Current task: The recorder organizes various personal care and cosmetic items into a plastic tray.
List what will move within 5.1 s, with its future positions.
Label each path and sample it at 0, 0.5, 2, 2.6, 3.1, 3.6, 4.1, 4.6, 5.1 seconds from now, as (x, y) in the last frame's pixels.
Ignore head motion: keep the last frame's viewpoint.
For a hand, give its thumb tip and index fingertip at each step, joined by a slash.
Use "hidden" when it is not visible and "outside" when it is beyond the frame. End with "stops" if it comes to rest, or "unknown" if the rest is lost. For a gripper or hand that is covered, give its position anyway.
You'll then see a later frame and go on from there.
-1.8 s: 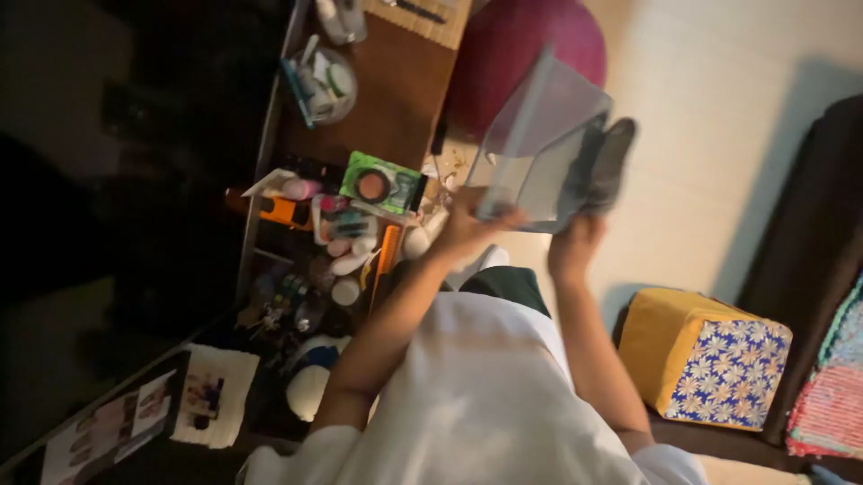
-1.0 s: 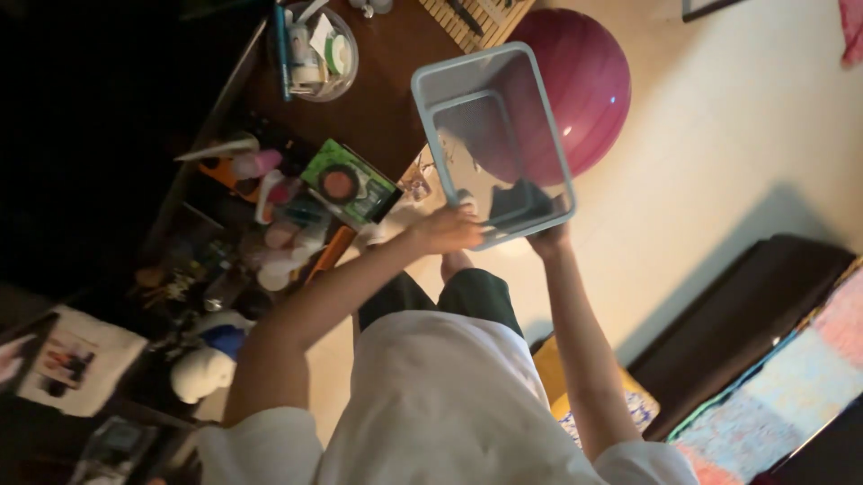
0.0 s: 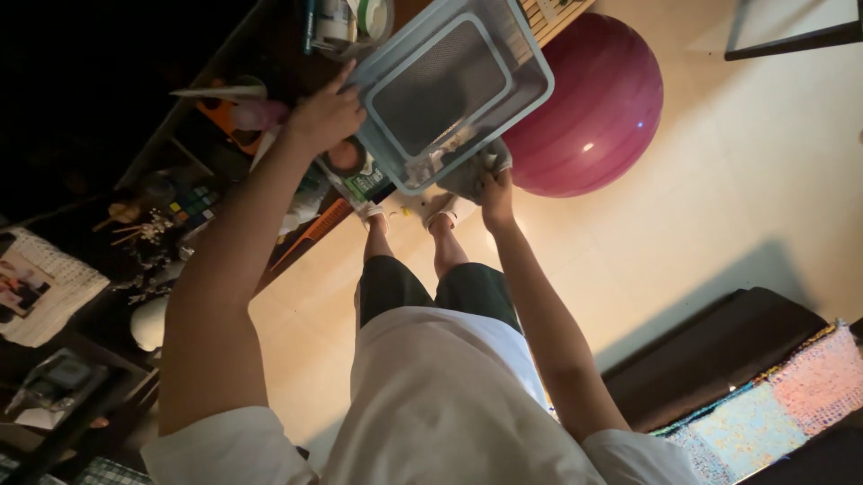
grey-blue plastic tray: (448, 92) (464, 51) (458, 7) outside stops
grey cleaning cloth: (477, 170) (568, 129) outside hidden hidden hidden hidden hidden hidden
small silver-capped vial: hidden outside outside outside outside outside outside outside (411, 14)
left hand: (345, 117)/(347, 114) (485, 143)/(491, 114) (420, 93)/(417, 67) outside outside outside outside outside (391, 11)/outside
right hand: (484, 169)/(489, 152) (568, 136)/(586, 115) outside outside outside outside outside (467, 6)/outside (410, 27)/(412, 5)

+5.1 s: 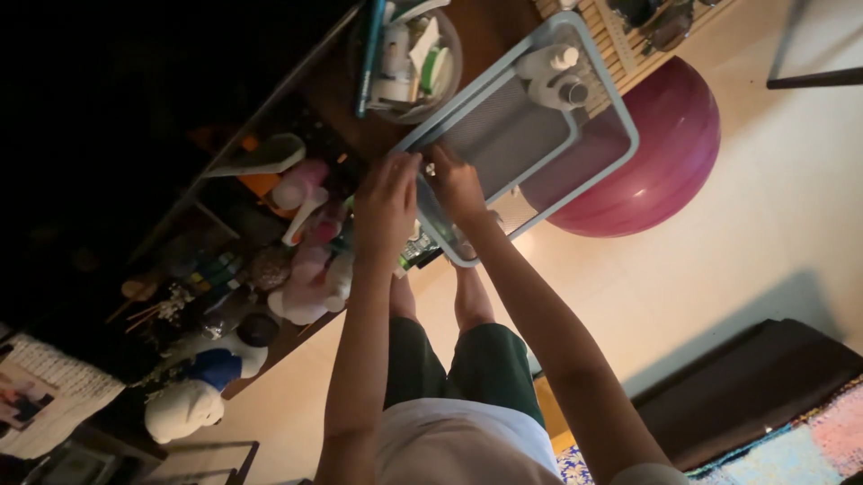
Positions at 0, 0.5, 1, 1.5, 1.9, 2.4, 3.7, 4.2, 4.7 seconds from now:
slim teal tube: (368, 59) (380, 52) (380, 51) (467, 157) (458, 165) (457, 167) (439, 152) stops
small white labelled bottle: (394, 62) (394, 62) (394, 62) (394, 62) (393, 66) (373, 79) (466, 150) (466, 158) (466, 142)
slim gold cosmetic tube: hidden hidden hidden hidden hidden (413, 96) (408, 88) (390, 107) (430, 154)
left hand: (414, 177)/(418, 156) (374, 98)/(361, 69) (361, 100)/(358, 88) (367, 85)/(364, 63) (420, 82)/(377, 41) (392, 103)/(333, 56) (417, 100)/(403, 92) (388, 129)/(378, 122) (426, 169)/(418, 156)
right hand: (425, 170)/(426, 152) (428, 179)/(434, 145) (467, 159)/(473, 129) (461, 163)/(464, 143) (451, 171)/(450, 149) (447, 177)/(452, 139) (473, 175)/(471, 130) (472, 197)/(466, 151) (455, 179)/(459, 141)

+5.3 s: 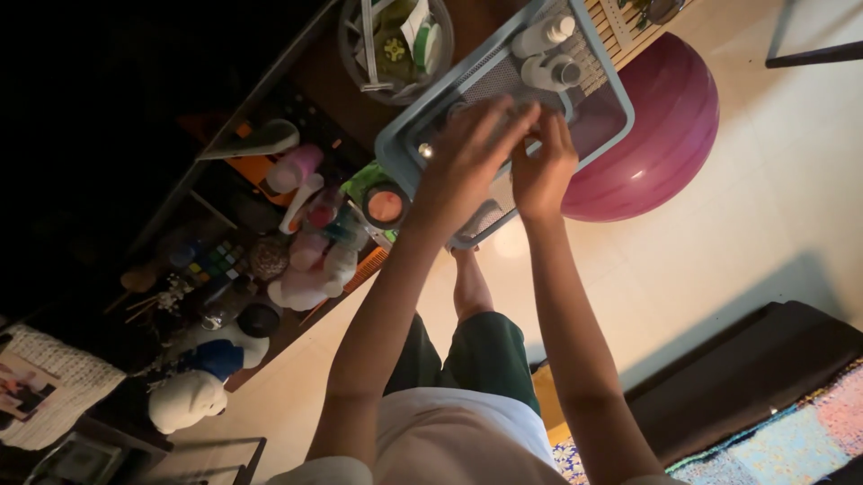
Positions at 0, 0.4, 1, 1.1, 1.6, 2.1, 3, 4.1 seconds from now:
grey-blue plastic tray: (506, 119) (506, 119) (506, 119) (506, 119) (506, 119) (506, 119) (477, 151) (472, 153)
slim gold cosmetic tube: (465, 119) (486, 107) (459, 137) stops
bottle with bright pink cap: (321, 210) hidden hidden hidden hidden (429, 242) (501, 186) (536, 109)
left hand: (495, 148)/(529, 106) (321, 191)/(324, 168) (318, 230)/(317, 188) (323, 228)/(317, 188) (304, 249)/(304, 221) (404, 262)/(382, 223) (415, 235)/(402, 197) (414, 234)/(407, 196)
right hand: (517, 125)/(523, 107) (479, 105)/(481, 94) (498, 146)/(506, 116) (492, 151)/(495, 124) (339, 249)/(329, 222) (422, 230)/(446, 216) (473, 177)/(495, 159) (516, 114)/(543, 84)

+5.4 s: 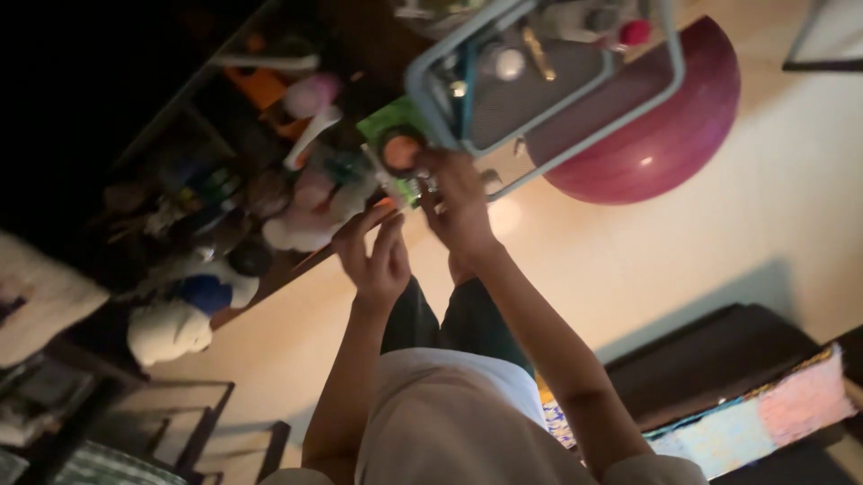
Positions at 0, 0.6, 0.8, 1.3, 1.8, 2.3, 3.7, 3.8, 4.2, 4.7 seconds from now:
slim teal tube: (468, 92) (468, 92) (468, 92) (468, 92) (468, 92) (468, 92) (498, 82) (500, 80) (502, 71) (508, 82)
pale pink lotion bottle: (305, 229) (307, 219) (292, 221) (484, 150) (562, 70) (570, 55) (595, 56) stops
clear bottle with cream cap: (347, 203) (337, 211) (334, 214) (603, 126) (622, 48) (647, 54) stops
left hand: (389, 226)/(401, 212) (303, 231)/(305, 204) (283, 239)/(293, 214) (460, 176)/(482, 138) (552, 73)/(573, 50) (552, 79)/(588, 45) (395, 148)/(399, 130) (390, 144)/(393, 128) (344, 108)/(294, 83) (326, 109)/(290, 87)
right hand: (430, 186)/(421, 155) (338, 228)/(330, 201) (341, 231)/(333, 216) (607, 144)/(665, 119) (596, 51)/(614, 24) (619, 74)/(647, 19) (510, 92)/(516, 78) (508, 90)/(513, 68) (514, 81)/(521, 55) (502, 93)/(528, 42)

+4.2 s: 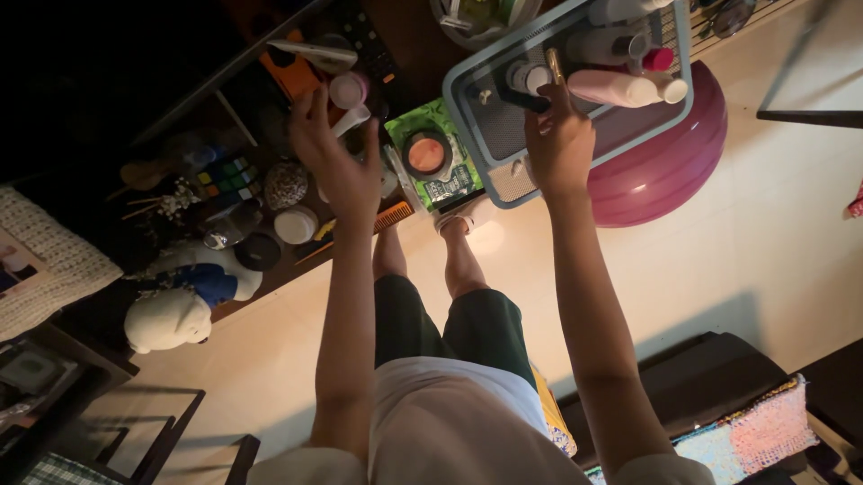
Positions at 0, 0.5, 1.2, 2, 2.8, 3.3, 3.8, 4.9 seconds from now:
pink bottle with wide translucent cap: (348, 90) (338, 100) (566, 158) (564, 120) stops
olive cream tube: (316, 55) (316, 55) (316, 55) (487, 135) (524, 145) (529, 133) stops
small pink roll-on bottle: (322, 186) (322, 186) (322, 186) (322, 186) (322, 186) (322, 186) (316, 177) (510, 156)
white bottle with green cap: (348, 123) (348, 123) (348, 123) (348, 123) (348, 123) (348, 123) (348, 123) (429, 143)
left hand: (366, 119)/(321, 90) (349, 118)/(318, 93) (419, 139)/(392, 102) (468, 183)/(504, 167) (399, 148)/(403, 117) (293, 189)/(285, 166) (306, 191)/(294, 158) (394, 176)/(423, 131)
right hand: (532, 110)/(541, 86) (520, 119)/(550, 74) (545, 162)/(570, 135) (565, 167)/(605, 139) (521, 160)/(540, 154) (426, 222)/(432, 201) (322, 197)/(308, 172) (509, 175)/(519, 150)

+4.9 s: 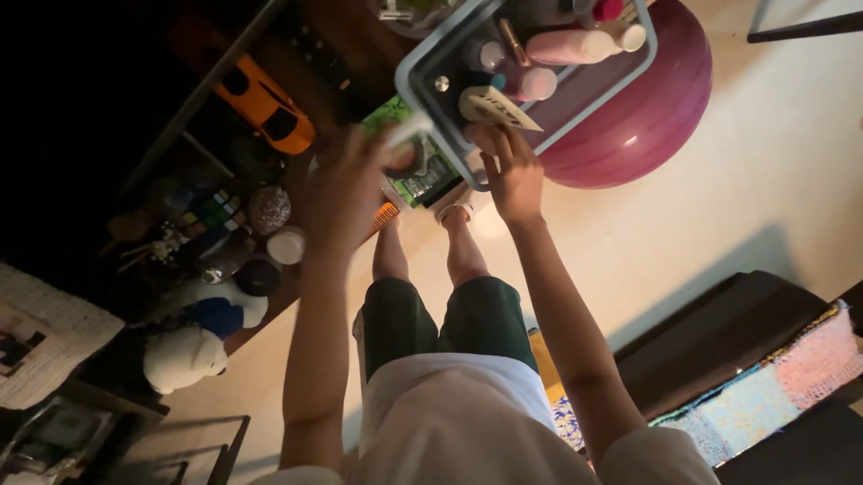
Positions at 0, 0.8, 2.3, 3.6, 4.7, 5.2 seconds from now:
olive cream tube: (499, 109) (499, 109) (467, 111) (475, 114) (471, 98) (464, 95)
white bottle with green cap: (396, 136) (544, 155) (525, 86) (525, 86) (525, 86) (512, 110)
left hand: (367, 174)/(387, 126) (548, 216)/(577, 191) (494, 132)/(435, 83) (495, 129)/(439, 80) (491, 111)/(441, 51) (490, 109)/(436, 43)
right hand: (486, 156)/(490, 129) (556, 173)/(565, 152) (585, 81)/(574, 68) (470, 46)/(474, 42) outside (478, 137)/(518, 94)

